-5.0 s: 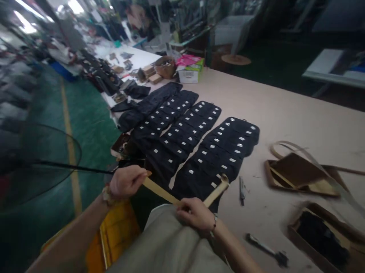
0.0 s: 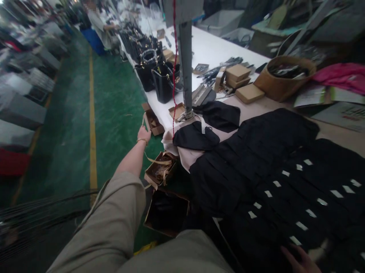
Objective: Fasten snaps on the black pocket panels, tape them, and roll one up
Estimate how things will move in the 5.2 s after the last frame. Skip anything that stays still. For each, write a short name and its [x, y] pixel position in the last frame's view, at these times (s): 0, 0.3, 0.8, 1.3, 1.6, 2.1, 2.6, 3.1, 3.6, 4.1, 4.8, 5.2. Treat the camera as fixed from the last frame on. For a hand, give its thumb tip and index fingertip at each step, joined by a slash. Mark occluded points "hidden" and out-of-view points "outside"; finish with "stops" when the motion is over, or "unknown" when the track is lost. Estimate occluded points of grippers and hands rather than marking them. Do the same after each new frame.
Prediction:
black pocket panels with white tape squares: [297, 201] [297, 201] [308, 220] [309, 216] [310, 216] [312, 213] [312, 207] [314, 197] [351, 210] hidden outside outside
left hand: [150, 132]/[146, 127] [172, 151]/[172, 145] [268, 221]/[271, 214] [278, 212]/[282, 202] [276, 216]/[277, 206] [289, 203]/[291, 194] [297, 190]/[300, 183] [313, 178]/[315, 171] [336, 186]/[335, 190] outside outside outside
right hand: [285, 244]/[283, 245] [286, 251]/[283, 245] [297, 249]/[297, 239] [303, 235]/[306, 224] [300, 235]/[300, 229] [315, 221]/[314, 213] [327, 209]/[325, 202] [345, 195]/[341, 186] outside/[363, 213] outside outside outside

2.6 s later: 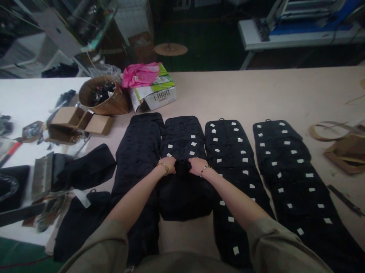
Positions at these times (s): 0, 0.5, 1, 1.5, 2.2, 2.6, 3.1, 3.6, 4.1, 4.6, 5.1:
black pocket panels with white tape squares: [184, 178] [183, 167] [180, 178] outside outside [258, 261] [248, 241] [247, 224] [244, 213] [241, 203] [236, 188]
black pocket panels with white tape squares: [235, 182] [235, 182] [235, 182] [235, 182] [235, 182] [236, 176] [231, 166] [229, 157] [229, 155] [229, 151] [227, 142]
left hand: [175, 172]/[175, 162] [176, 153]/[176, 145] [168, 168]/[173, 167] outside [251, 260]/[245, 243] [244, 239]/[239, 222] [235, 211]/[232, 200] [234, 197]/[230, 181] [231, 189]/[229, 181] [229, 181]/[228, 173] [227, 167]/[228, 159]
right hand: [191, 168]/[190, 162] [191, 149]/[188, 144] [190, 175]/[188, 170] outside [272, 259]/[263, 243] [261, 233]/[253, 216] [252, 212]/[245, 197] [248, 197]/[242, 178] [246, 190]/[243, 180] [246, 184]/[242, 171] [242, 169]/[237, 156]

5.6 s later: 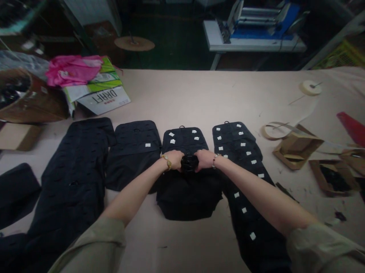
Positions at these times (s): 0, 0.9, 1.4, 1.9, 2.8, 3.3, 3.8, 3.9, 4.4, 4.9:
black pocket panels with white tape squares: [189, 194] [184, 256] [185, 224] [184, 212] outside outside [283, 257] [278, 254] [272, 232] [266, 213]
black pocket panels with white tape squares: [185, 148] [188, 196] [187, 216] [187, 207] hidden hidden hidden hidden hidden hidden
black pocket panels with white tape squares: [248, 190] [248, 190] [248, 190] [248, 190] [248, 190] [249, 183] [246, 170] [241, 168] [237, 159] [234, 151]
left hand: [181, 168]/[183, 158] [174, 215]/[183, 206] [180, 195]/[181, 177] [179, 188]/[181, 175] outside [266, 261]/[255, 236] [263, 233]/[254, 211] [259, 228]/[250, 205] [251, 208]/[243, 188] [247, 192]/[239, 178]
right hand: [196, 169]/[195, 157] [198, 223]/[195, 213] [193, 197]/[193, 177] [195, 193]/[194, 175] outside [286, 259]/[271, 230] [281, 231]/[266, 205] [276, 227]/[263, 200] [270, 208]/[257, 186] [262, 188]/[251, 171]

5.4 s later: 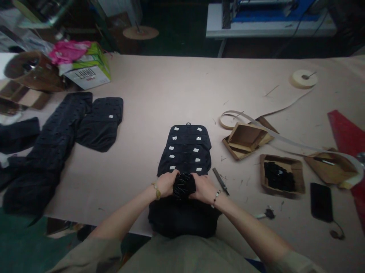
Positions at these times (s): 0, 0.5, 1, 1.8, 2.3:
black pocket panels with white tape squares: [184, 214] [188, 194] [188, 185] [192, 178] [189, 193]
black pocket panels with white tape squares: [186, 153] [188, 144] [188, 139] [189, 136] [185, 150]
left hand: [175, 185]/[179, 174] [177, 174]/[179, 161] [178, 162]/[180, 149] [181, 158]/[182, 149] [177, 172]/[181, 167]
right hand: [189, 195]/[190, 177] [191, 174]/[191, 160] [191, 164]/[193, 148] [194, 162]/[192, 145] [192, 143]/[193, 136]

